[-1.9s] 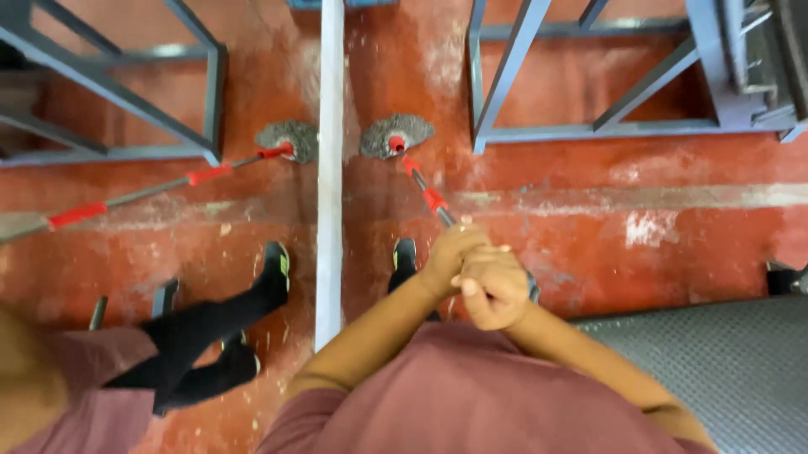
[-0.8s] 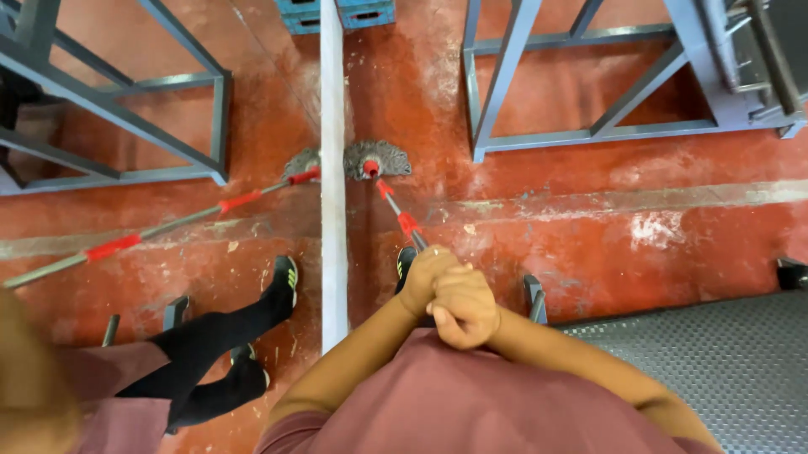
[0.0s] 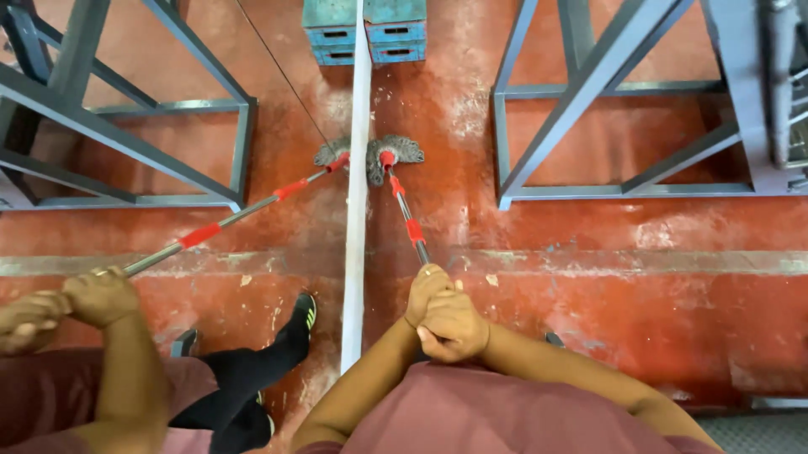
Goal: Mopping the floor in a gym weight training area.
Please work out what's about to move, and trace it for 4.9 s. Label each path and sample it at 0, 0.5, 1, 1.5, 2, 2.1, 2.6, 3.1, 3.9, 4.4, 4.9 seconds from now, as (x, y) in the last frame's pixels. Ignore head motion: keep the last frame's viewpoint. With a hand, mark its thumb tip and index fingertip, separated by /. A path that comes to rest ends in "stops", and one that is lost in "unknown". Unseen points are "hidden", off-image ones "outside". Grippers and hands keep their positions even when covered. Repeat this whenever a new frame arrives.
string mop with red and silver handle: (404, 207) (377, 103) (338, 51) (354, 74) (367, 123) (368, 151) (379, 306) (379, 252) (357, 80) (362, 81) (370, 109)
left hand: (456, 261)/(456, 280) (432, 187)/(432, 197) (383, 117)/(382, 137) (388, 163)/(383, 171) (406, 201)/(409, 217) (414, 232)/(418, 247) (439, 392)/(442, 395) (439, 330)/(425, 342) (406, 161)/(403, 168) (395, 148)/(396, 156) (425, 183)/(424, 180)
right hand: (419, 332)/(429, 338) (377, 196)/(399, 211) (330, 132)/(342, 152) (340, 179)/(349, 180) (364, 228)/(367, 224) (365, 257)/(367, 253) outside (383, 406)/(380, 400) (354, 164)/(366, 177) (354, 143)/(365, 149) (383, 168)/(384, 168)

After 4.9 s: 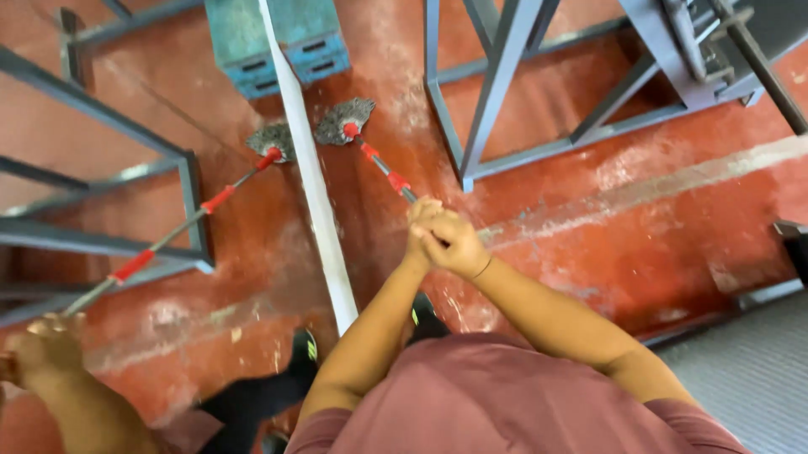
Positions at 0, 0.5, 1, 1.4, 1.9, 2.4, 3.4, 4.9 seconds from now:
string mop with red and silver handle: (383, 166) (442, 279) (438, 255) (421, 154) (432, 127) (426, 130) (523, 327) (459, 174)
left hand: (451, 223)/(448, 220) (500, 290)/(479, 306) (470, 279)/(461, 303) (458, 237)/(437, 208) (459, 237)/(433, 201) (455, 248)/(423, 220) (595, 381)/(564, 371) (505, 252)/(504, 263)
right hand: (419, 236)/(419, 233) (480, 393)/(472, 383) (469, 397)/(462, 391) (439, 246)/(454, 259) (441, 231)/(443, 240) (454, 198)/(457, 203) outside (486, 285)/(475, 279)

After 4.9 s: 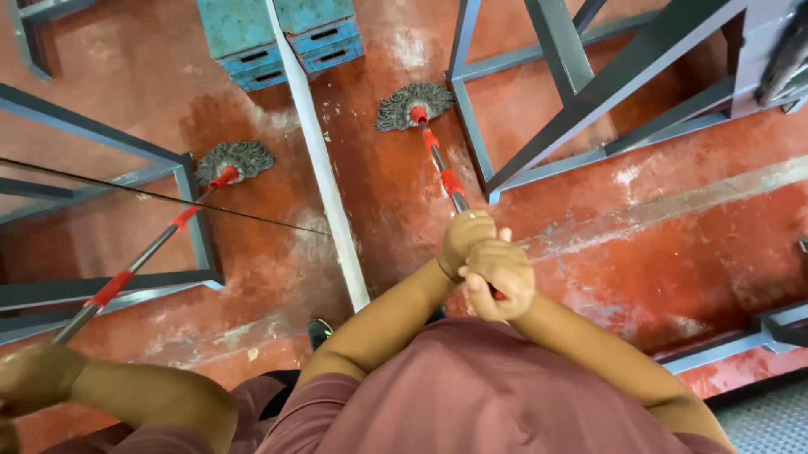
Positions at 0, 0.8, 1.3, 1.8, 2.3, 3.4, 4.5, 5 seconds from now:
string mop with red and silver handle: (439, 160) (434, 128) (452, 227) (420, 148) (432, 148) (417, 100) (431, 238) (464, 273)
left hand: (489, 241)/(489, 251) (487, 204)/(489, 190) (545, 307)/(535, 301) (467, 208)/(464, 212) (490, 233)/(495, 221) (470, 176)/(470, 169) (479, 303)/(478, 305) (529, 340)/(521, 345)
right hand: (467, 277)/(457, 270) (470, 220)/(468, 211) (527, 338)/(508, 321) (448, 236)/(447, 231) (470, 266)/(447, 263) (456, 191)/(447, 183) (469, 357)/(455, 350) (513, 395)/(490, 386)

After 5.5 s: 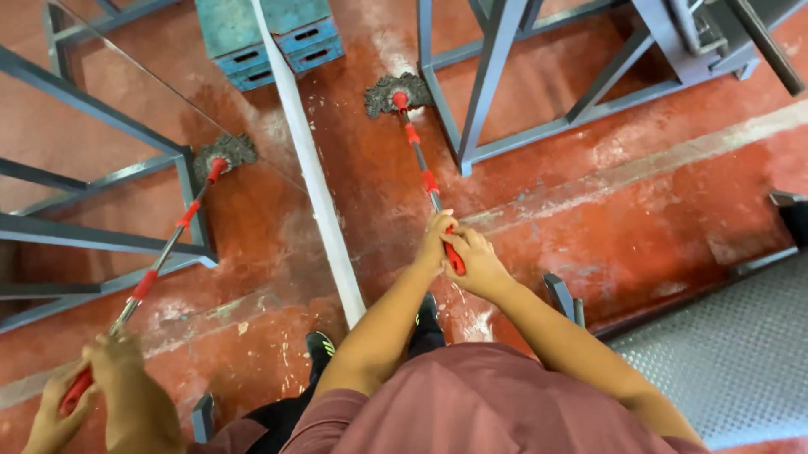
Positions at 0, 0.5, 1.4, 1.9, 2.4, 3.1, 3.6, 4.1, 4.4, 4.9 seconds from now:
string mop with red and silver handle: (420, 158) (429, 184) (470, 243) (520, 291) (517, 283) (602, 244) (545, 237) (530, 187) (544, 184) (562, 190)
left hand: (452, 227)/(455, 230) (470, 214)/(479, 201) (515, 257)/(502, 282) (556, 315)/(533, 325) (502, 258)/(510, 278) (578, 227)/(567, 238) (512, 250)/(509, 251) (534, 268)/(535, 244) (559, 308)/(566, 275) (579, 267)/(585, 252)
right hand: (445, 268)/(444, 237) (466, 245)/(453, 232) (543, 362)/(529, 355) (526, 421)/(510, 419) (500, 441)/(489, 438) outside (554, 340)/(547, 329) (546, 283)/(549, 271) (557, 310)/(543, 293) (592, 287)/(583, 283)

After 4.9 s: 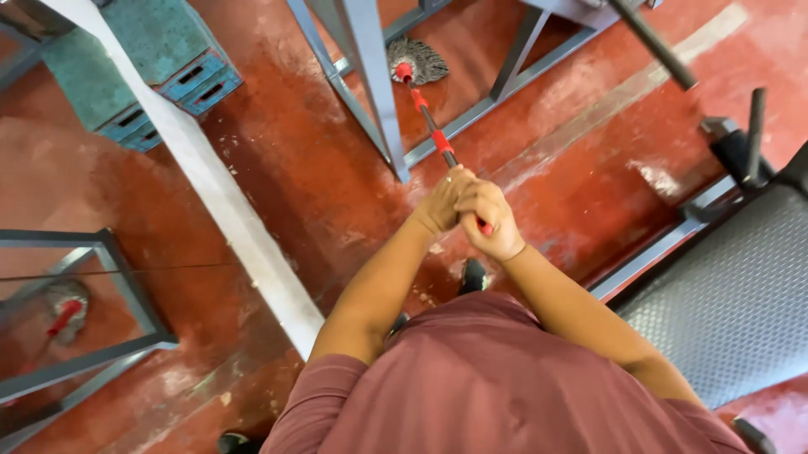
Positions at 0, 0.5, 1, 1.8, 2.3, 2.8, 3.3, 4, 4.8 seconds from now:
string mop with red and silver handle: (429, 120) (469, 182) (424, 143) (447, 163) (488, 164) (477, 161) (414, 128) (437, 188) (406, 144)
left hand: (477, 196)/(481, 181) (610, 262)/(592, 237) (524, 223)/(507, 202) (575, 209)/(560, 173) (618, 232)/(597, 204) (616, 239)/(599, 215) (506, 191)/(495, 168) (574, 234)/(544, 202) (445, 244)/(445, 205)
right hand: (465, 207)/(458, 206) (606, 268)/(610, 271) (511, 214)/(508, 210) (561, 218)/(563, 215) (665, 227)/(683, 224) (665, 238)/(671, 234) (513, 188)/(507, 186) (595, 232)/(568, 217) (446, 260)/(442, 255)

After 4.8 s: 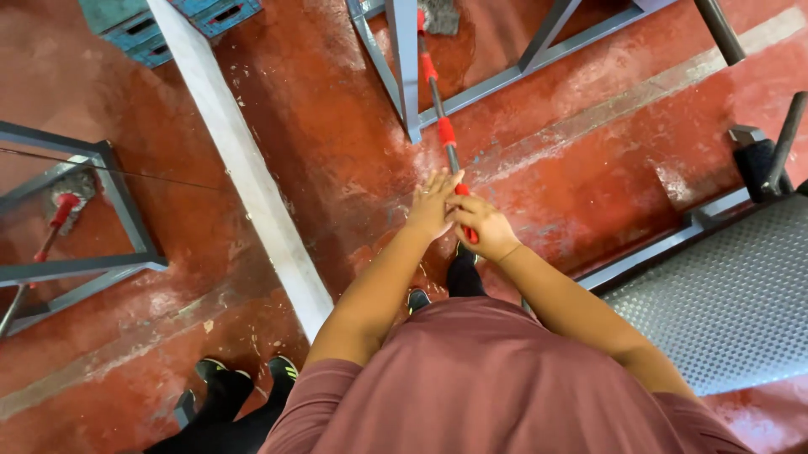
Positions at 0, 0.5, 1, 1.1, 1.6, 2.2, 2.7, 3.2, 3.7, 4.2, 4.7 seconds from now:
string mop with red and silver handle: (437, 98) (465, 138) (463, 92) (464, 95) (463, 156) (456, 119) (455, 178) (491, 115) (451, 158) (499, 106) (398, 215)
left hand: (454, 211)/(462, 172) (514, 222)/(498, 226) (470, 224)/(456, 190) (472, 221)/(454, 181) (496, 224)/(495, 181) (421, 253)/(423, 206) (443, 264)/(453, 233) (469, 262)/(456, 216) (461, 255)/(462, 214) (418, 257)/(406, 210) (373, 262)/(390, 215)
right hand: (454, 224)/(452, 218) (474, 270)/(456, 269) (464, 196)/(462, 196) (465, 193)/(463, 192) (469, 272)/(460, 276) (424, 232)/(426, 229) (408, 295)/(407, 286) (475, 223)/(473, 218) (420, 300)/(419, 296) (456, 218)/(460, 215) (267, 307)/(274, 297)

